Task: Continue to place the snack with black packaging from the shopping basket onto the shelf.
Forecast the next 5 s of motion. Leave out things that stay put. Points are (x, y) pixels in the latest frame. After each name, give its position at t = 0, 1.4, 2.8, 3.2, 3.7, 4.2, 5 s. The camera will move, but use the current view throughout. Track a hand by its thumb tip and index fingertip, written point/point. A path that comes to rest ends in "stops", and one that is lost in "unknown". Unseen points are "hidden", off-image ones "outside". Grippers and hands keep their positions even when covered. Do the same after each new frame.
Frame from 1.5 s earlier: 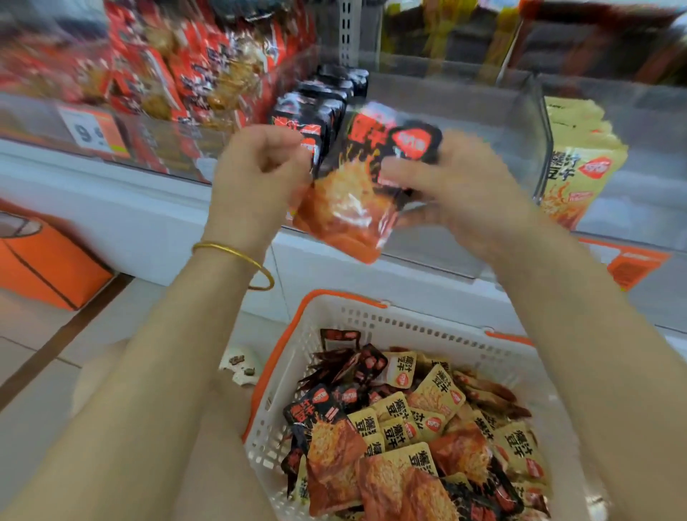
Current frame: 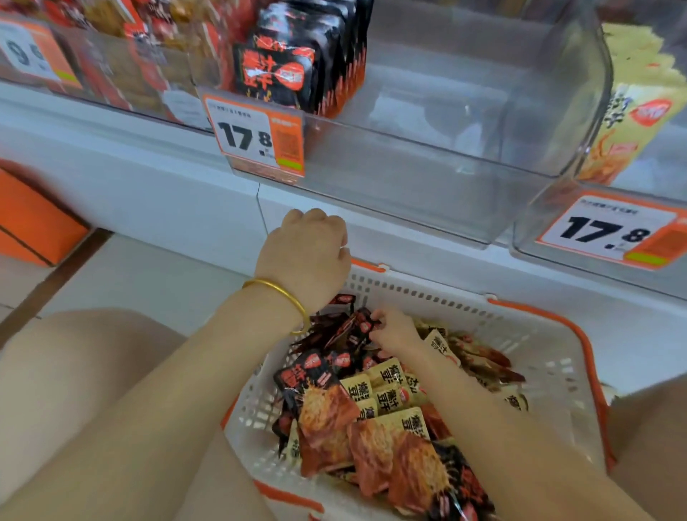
black snack packet: (363, 328) (285, 22) (249, 84) (249, 84) hidden hidden hidden
black snack packet: hidden (355, 321) (365, 325) (357, 286) outside (255, 76) (244, 75)
left hand: (344, 235)/(342, 229) (228, 69)/(229, 43) (346, 235)/(349, 226) (368, 226)/(358, 230) (223, 82)/(221, 49) (221, 95)/(222, 24) (281, 158)/(289, 156)
right hand: (371, 334)/(371, 318) (287, 33)/(295, 1) (392, 310)/(382, 305) (398, 253)/(408, 228) (319, 6)/outside (282, 67)/(296, 70) (317, 167)/(347, 176)

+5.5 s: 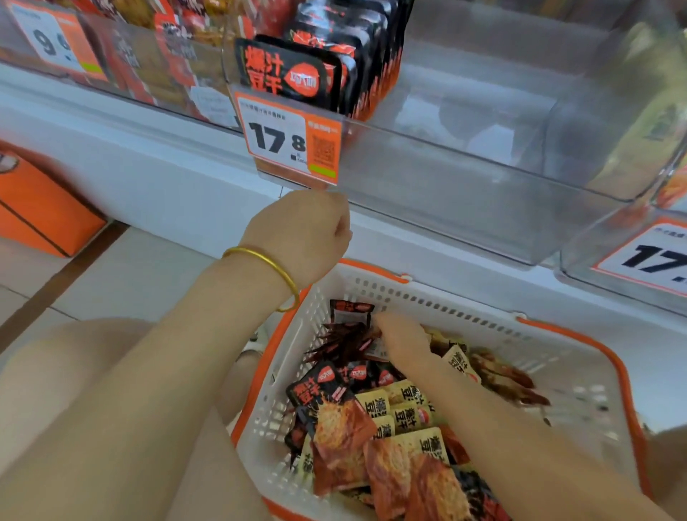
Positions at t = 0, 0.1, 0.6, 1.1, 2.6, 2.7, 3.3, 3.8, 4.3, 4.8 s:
black snack packet: hidden (373, 338) (401, 304) (402, 11) (282, 77) (282, 77) (282, 77) (282, 77) (282, 77) hidden
black snack packet: (351, 314) (351, 314) (351, 314) (351, 314) (351, 314) (351, 314) (342, 315) (398, 293) (372, 214) outside
left hand: (346, 219)/(340, 225) (352, 228)/(347, 231) (405, 283)/(403, 285) (277, 81)/(273, 58) (274, 126)/(299, 91) (311, 171)/(332, 161) (315, 243)/(327, 233) (410, 333)/(382, 269) (364, 192)/(351, 198) (235, 53)/(232, 19)
right hand: (385, 326)/(378, 325) (394, 318)/(383, 321) (447, 258)/(445, 248) (420, 30)/(424, 23) (411, 48)/(411, 83) (402, 166)/(406, 190) (366, 322)/(355, 317) (407, 284)/(393, 276) (391, 231)/(387, 230) (354, 31)/(353, 20)

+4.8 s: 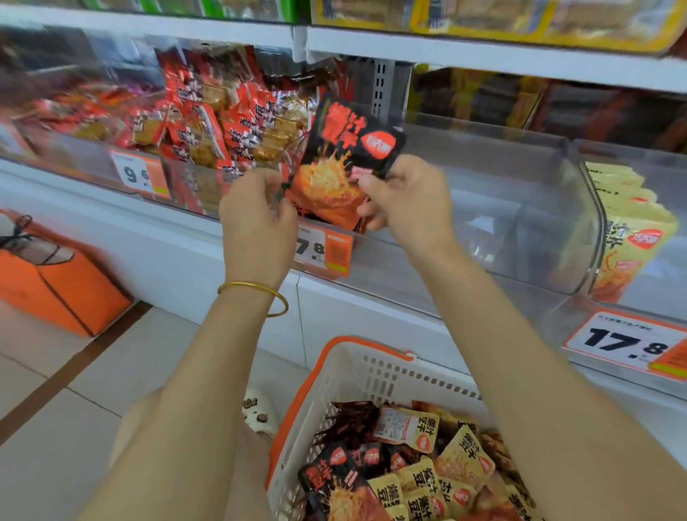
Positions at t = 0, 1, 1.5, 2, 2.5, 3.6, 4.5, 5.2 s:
black snack packet: (343, 163) (319, 207) (321, 208) (315, 205) (306, 206) (306, 206) hidden hidden
black snack packet: hidden hidden hidden hidden hidden (377, 365) (342, 169) (309, 205)
left hand: (279, 194)/(279, 173) (274, 222)/(291, 184) (283, 223)/(296, 180) (282, 228)/(292, 176) (356, 320)/(360, 320) (409, 371)/(377, 313) (277, 213)/(276, 174) (279, 208)/(279, 155)
right hand: (362, 181)/(361, 179) (322, 210)/(347, 221) (343, 240)/(346, 236) (365, 227)/(362, 229) (396, 400)/(383, 400) (407, 343)/(396, 332) (369, 191)/(380, 184) (325, 206)/(349, 214)

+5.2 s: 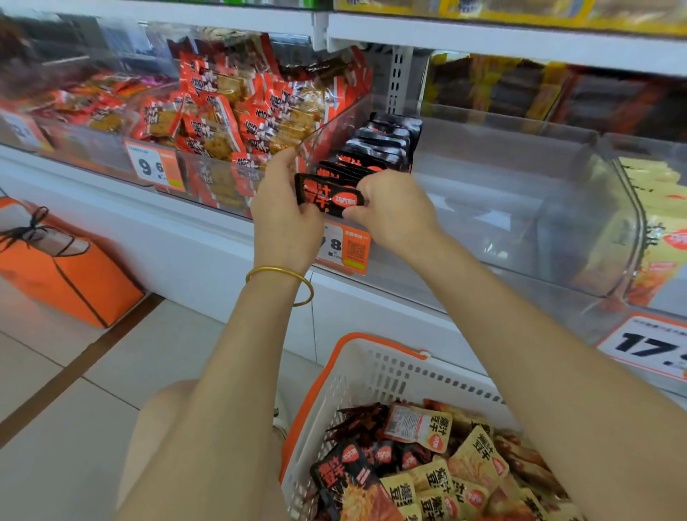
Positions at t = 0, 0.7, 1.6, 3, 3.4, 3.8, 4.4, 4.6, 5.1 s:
black snack packet: (352, 486) (352, 486) (352, 486) (355, 498) (419, 413) (497, 143) (443, 159) stops
left hand: (297, 203)/(297, 148) (291, 212)/(309, 169) (300, 214)/(306, 165) (392, 354)/(389, 351) (423, 361)/(411, 340) (413, 184)/(403, 179) (405, 205)/(389, 211) (407, 203)/(391, 208) (405, 225)/(405, 211)
right hand: (343, 201)/(368, 210) (332, 206)/(355, 205) (385, 234)/(370, 210) (344, 487)/(374, 466) (408, 404)/(407, 378) (479, 150)/(492, 134) (441, 160)/(464, 163) (434, 162)/(462, 160) (447, 151)/(461, 156)

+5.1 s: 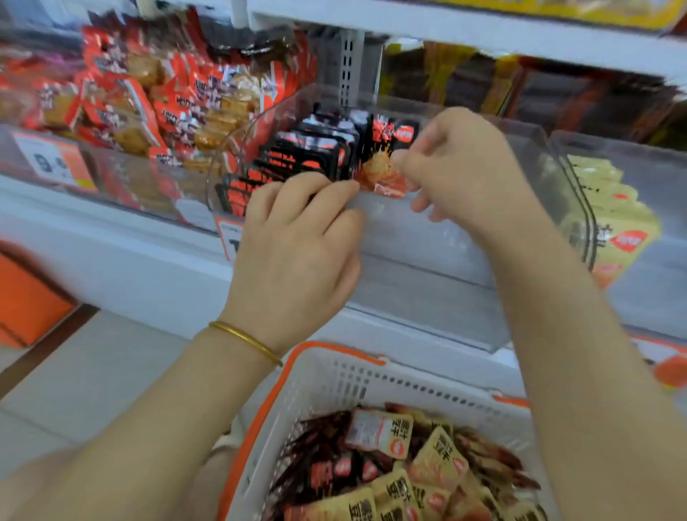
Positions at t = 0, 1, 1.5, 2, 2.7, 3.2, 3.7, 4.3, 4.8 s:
black snack packet: hidden (346, 394) (377, 404) (423, 149) (388, 158) (387, 164) stops
black snack packet: hidden hidden hidden hidden hidden hidden (326, 472) (366, 397) (407, 153)
left hand: (346, 237)/(347, 220) (321, 384)/(325, 353) (381, 389)/(368, 372) (357, 187)/(346, 183) (342, 206)/(333, 208) (347, 265)/(353, 248) (349, 360)/(343, 352) (382, 363)/(369, 360) (346, 193)/(335, 183)
right hand: (392, 150)/(408, 156) (381, 398)/(360, 378) (423, 386)/(427, 363) (424, 147)/(441, 135) (402, 163)/(421, 158) (414, 163)/(435, 155) (338, 469)/(337, 451) (394, 375)/(400, 358) (402, 165)/(413, 148)

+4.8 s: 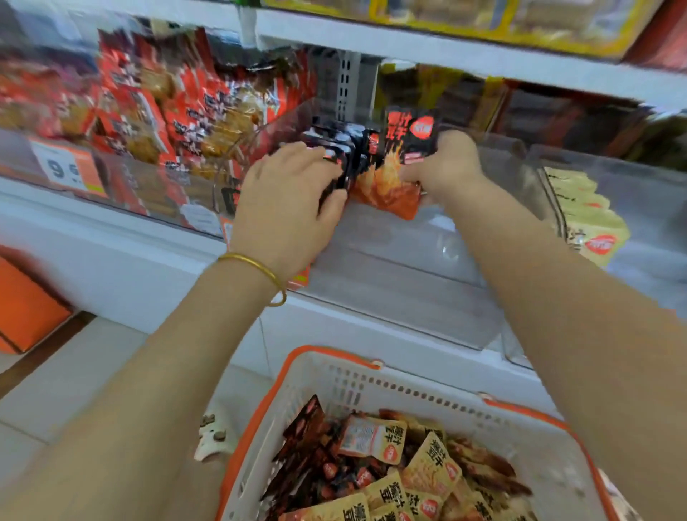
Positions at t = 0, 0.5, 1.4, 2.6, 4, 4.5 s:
black snack packet: (399, 163) (378, 173) (382, 164) stops
black snack packet: hidden hidden hidden (378, 413) (377, 180) (372, 208)
left hand: (343, 196)/(332, 188) (324, 218)/(323, 212) (339, 355)/(339, 348) (384, 357)/(369, 352) (331, 209)/(328, 203) (324, 320)/(324, 314)
right hand: (394, 174)/(405, 159) (385, 183)/(398, 191) (353, 421)/(349, 424) (408, 381)/(403, 374) (373, 183)/(390, 185) (357, 266)/(371, 255)

